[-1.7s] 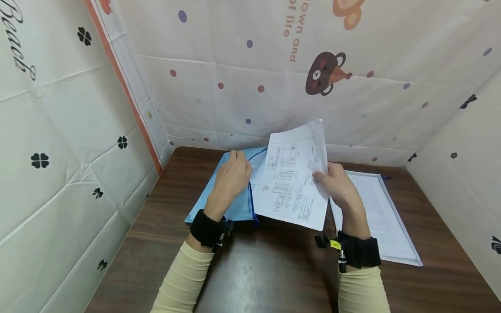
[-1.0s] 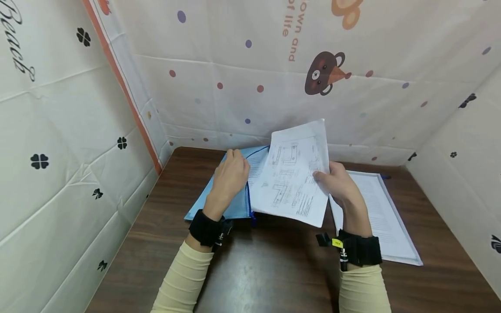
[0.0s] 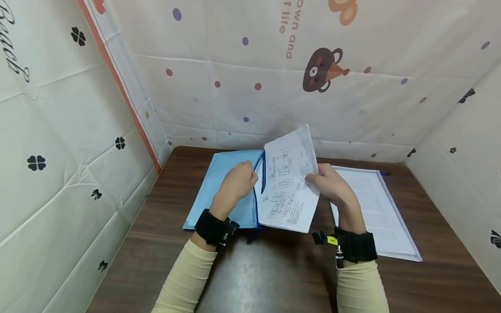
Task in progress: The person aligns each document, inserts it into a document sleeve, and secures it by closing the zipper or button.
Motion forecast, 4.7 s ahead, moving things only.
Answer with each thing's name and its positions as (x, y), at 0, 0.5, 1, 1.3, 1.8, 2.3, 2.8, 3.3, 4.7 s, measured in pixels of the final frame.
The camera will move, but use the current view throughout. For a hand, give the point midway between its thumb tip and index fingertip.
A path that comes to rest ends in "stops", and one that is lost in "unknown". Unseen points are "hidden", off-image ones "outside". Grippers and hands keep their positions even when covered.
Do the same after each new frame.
blue zippered document sleeve: (227, 190) (226, 184) (230, 184) (232, 182) (230, 181) (226, 182) (229, 185) (230, 187) (241, 180)
left hand: (253, 174) (245, 159) (251, 163) (248, 157) (244, 156) (246, 156) (250, 160) (259, 167) (261, 160)
right hand: (305, 174) (304, 178) (302, 174) (304, 175) (302, 184) (295, 180) (305, 177) (300, 170) (305, 162)

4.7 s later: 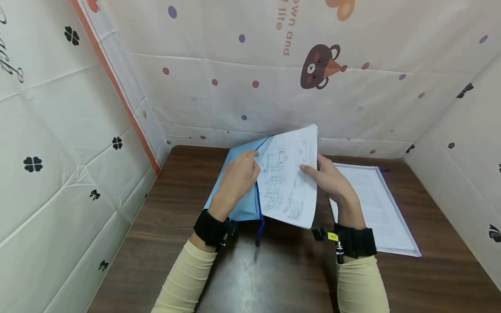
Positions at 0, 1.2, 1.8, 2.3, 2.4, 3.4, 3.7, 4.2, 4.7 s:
blue zippered document sleeve: (239, 179) (251, 180) (253, 182) (256, 184) (256, 183) (264, 179) (262, 179) (262, 181) (272, 180)
white paper with technical drawings: (286, 177) (288, 171) (291, 172) (292, 177) (292, 178) (290, 161) (288, 162) (288, 162) (287, 167)
left hand: (259, 159) (277, 167) (280, 171) (285, 172) (287, 173) (288, 168) (284, 162) (288, 166) (271, 151)
right hand: (303, 160) (297, 160) (292, 162) (286, 163) (284, 164) (287, 167) (285, 166) (282, 165) (313, 150)

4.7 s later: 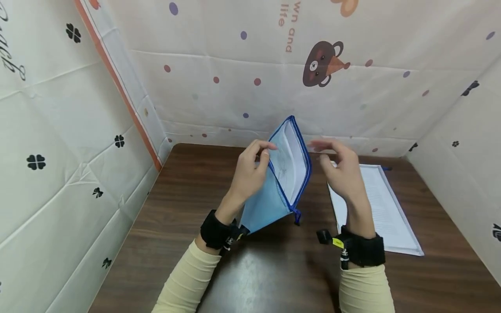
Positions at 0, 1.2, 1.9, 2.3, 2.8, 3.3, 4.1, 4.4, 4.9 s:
blue zippered document sleeve: (274, 178) (292, 192) (321, 175) (321, 174) (323, 182) (332, 185) stops
left hand: (273, 150) (303, 170) (285, 161) (283, 169) (293, 172) (292, 182) (300, 173) stops
right hand: (316, 149) (313, 173) (344, 151) (342, 151) (313, 154) (283, 169) (294, 160) (301, 156) (304, 157)

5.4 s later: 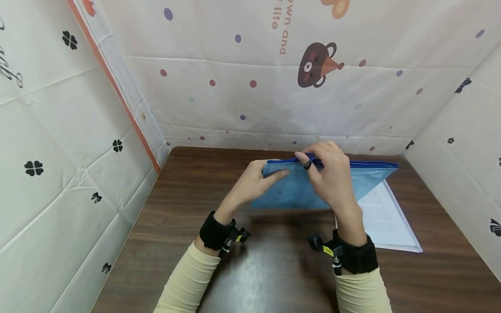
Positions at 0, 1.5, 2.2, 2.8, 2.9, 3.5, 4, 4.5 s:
blue zippered document sleeve: (319, 184) (313, 183) (308, 182) (305, 180) stops
left hand: (291, 171) (281, 174) (273, 174) (269, 170) stops
right hand: (302, 155) (313, 153) (316, 152) (318, 150) (318, 150) (320, 150) (323, 149) (328, 148)

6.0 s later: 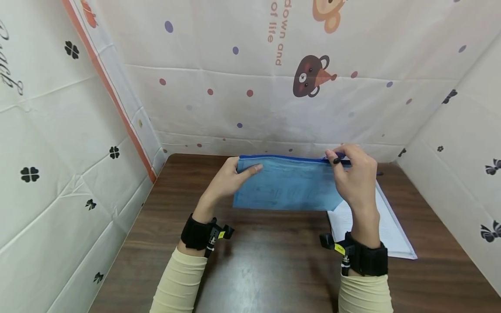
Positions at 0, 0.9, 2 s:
left hand: (256, 172) (245, 169) unknown

